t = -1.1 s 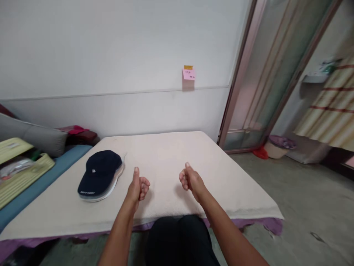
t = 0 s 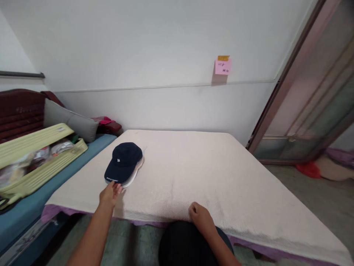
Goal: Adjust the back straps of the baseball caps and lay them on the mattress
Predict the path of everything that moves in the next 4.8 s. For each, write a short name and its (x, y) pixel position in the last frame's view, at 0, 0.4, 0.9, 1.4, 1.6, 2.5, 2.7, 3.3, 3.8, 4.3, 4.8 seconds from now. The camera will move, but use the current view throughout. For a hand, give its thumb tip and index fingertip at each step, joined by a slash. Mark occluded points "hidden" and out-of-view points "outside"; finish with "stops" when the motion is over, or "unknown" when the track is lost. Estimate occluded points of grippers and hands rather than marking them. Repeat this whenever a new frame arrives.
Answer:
navy baseball cap: (124, 161) (127, 157) (153, 151) (199, 168) (211, 170) (207, 182) (212, 182) (212, 186) (216, 183) (212, 184) (213, 183)
left hand: (114, 179)/(115, 179) (120, 169)/(119, 171) (152, 167)/(148, 160) (195, 186)/(192, 180) (203, 197)/(201, 188) (184, 168)/(188, 172) (193, 171)/(196, 174) (192, 176)/(191, 169) (199, 170)/(200, 173) stops
right hand: (193, 207)/(194, 213) (194, 208)/(194, 214) (194, 200)/(195, 205) (221, 174)/(210, 173) (221, 169)/(215, 166) (226, 172)/(214, 172) (217, 173)/(213, 168) (220, 177)/(216, 172) (227, 163)/(223, 163) (209, 171)/(209, 174) (213, 167)/(213, 169)

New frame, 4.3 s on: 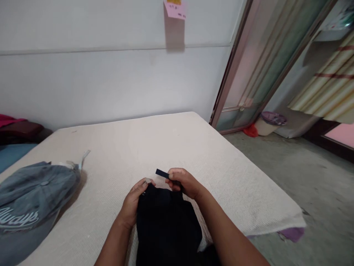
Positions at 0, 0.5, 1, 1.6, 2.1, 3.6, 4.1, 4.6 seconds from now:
navy baseball cap: (168, 225) (169, 226) (168, 228) (169, 233) (169, 235) stops
left hand: (150, 182)/(154, 185) (152, 184)/(155, 185) (152, 185)/(156, 189) (157, 188)/(160, 196) (160, 192)/(161, 197) (159, 187)/(162, 190) (160, 187)/(165, 193) (158, 187)/(166, 191)
right hand: (170, 177)/(170, 182) (174, 169)/(174, 172) (165, 177)/(169, 184) (164, 186)/(162, 189) (164, 189)/(167, 191) (163, 182)/(165, 187) (163, 186)/(164, 190) (163, 186)/(157, 185)

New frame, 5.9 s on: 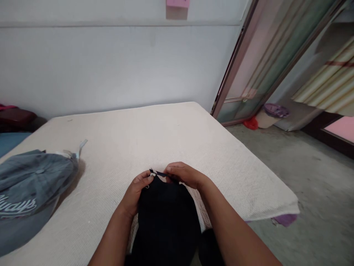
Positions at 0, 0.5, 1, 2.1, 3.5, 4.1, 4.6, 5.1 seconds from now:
navy baseball cap: (168, 220) (168, 221) (168, 223) (171, 221) (166, 224) (159, 219) (169, 192) (141, 185)
left hand: (155, 176)/(157, 174) (158, 180)/(161, 178) (161, 181)/(162, 178) (158, 176)/(161, 177) (158, 177)/(153, 184) (144, 175)/(145, 178) (146, 173)/(155, 172) unknown
right hand: (166, 170)/(166, 178) (167, 172)/(168, 174) (165, 176)/(162, 174) (164, 180)/(162, 175) (165, 179)/(160, 175) (168, 174)/(165, 174) (187, 148)/(186, 146) (170, 163)/(163, 169)

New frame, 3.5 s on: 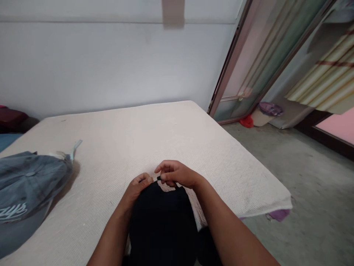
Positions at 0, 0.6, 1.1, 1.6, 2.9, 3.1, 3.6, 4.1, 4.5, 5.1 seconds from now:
navy baseball cap: (163, 223) (156, 219) (166, 191) (137, 185) (202, 129) stops
gray "Always" baseball cap: (27, 196) (27, 196) (27, 196) (27, 196) (27, 196) (27, 196) (27, 196) (27, 196) outside outside
left hand: (154, 176)/(149, 184) (140, 175)/(141, 179) (142, 173)/(151, 172) unknown
right hand: (161, 178)/(156, 174) (164, 174)/(160, 174) (183, 147)/(182, 145) (166, 162)/(159, 168) (218, 138)/(222, 141) (226, 142)/(230, 142) (162, 173)/(161, 170) (131, 206)/(129, 209) (131, 207)/(129, 210) (131, 209)/(130, 212)

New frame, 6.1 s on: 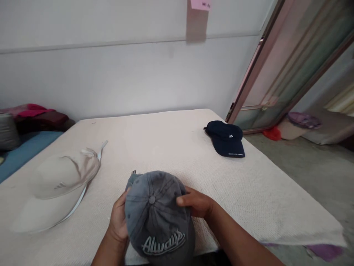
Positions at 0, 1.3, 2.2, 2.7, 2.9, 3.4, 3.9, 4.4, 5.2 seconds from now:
gray "Always" baseball cap: (159, 214) (167, 223) (172, 234) (174, 236) (174, 236) (175, 238) (174, 241) stops
left hand: (134, 189)/(141, 191) (151, 180)/(153, 180) (160, 183)/(159, 179) (162, 184)/(160, 179) (161, 184)/(161, 180) (164, 186)/(163, 184) stops
right hand: (179, 200)/(165, 194) (179, 173)/(172, 170) (169, 179)/(170, 183) (168, 179)/(171, 184) (168, 180)/(171, 184) (168, 185)/(172, 189) stops

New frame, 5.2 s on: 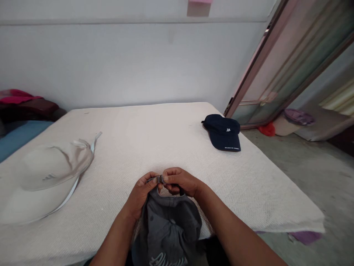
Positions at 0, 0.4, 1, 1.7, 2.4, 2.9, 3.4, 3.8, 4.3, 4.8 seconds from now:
left hand: (159, 178)/(159, 178) (159, 179)/(160, 179) (158, 180)/(158, 179) (160, 180)/(159, 181) (160, 183)/(159, 182) (159, 178)/(159, 183) (160, 179)/(160, 182) (160, 179)/(160, 181) (163, 181)/(163, 185) (164, 180)/(166, 182)
right hand: (164, 179)/(168, 183) (164, 179)/(169, 184) (164, 178)/(167, 181) (164, 179)/(165, 180) (165, 180)/(167, 179) (165, 179)/(167, 178) (165, 178)/(167, 178) (165, 180)/(166, 179) (166, 181)/(166, 180) (165, 180)/(159, 179)

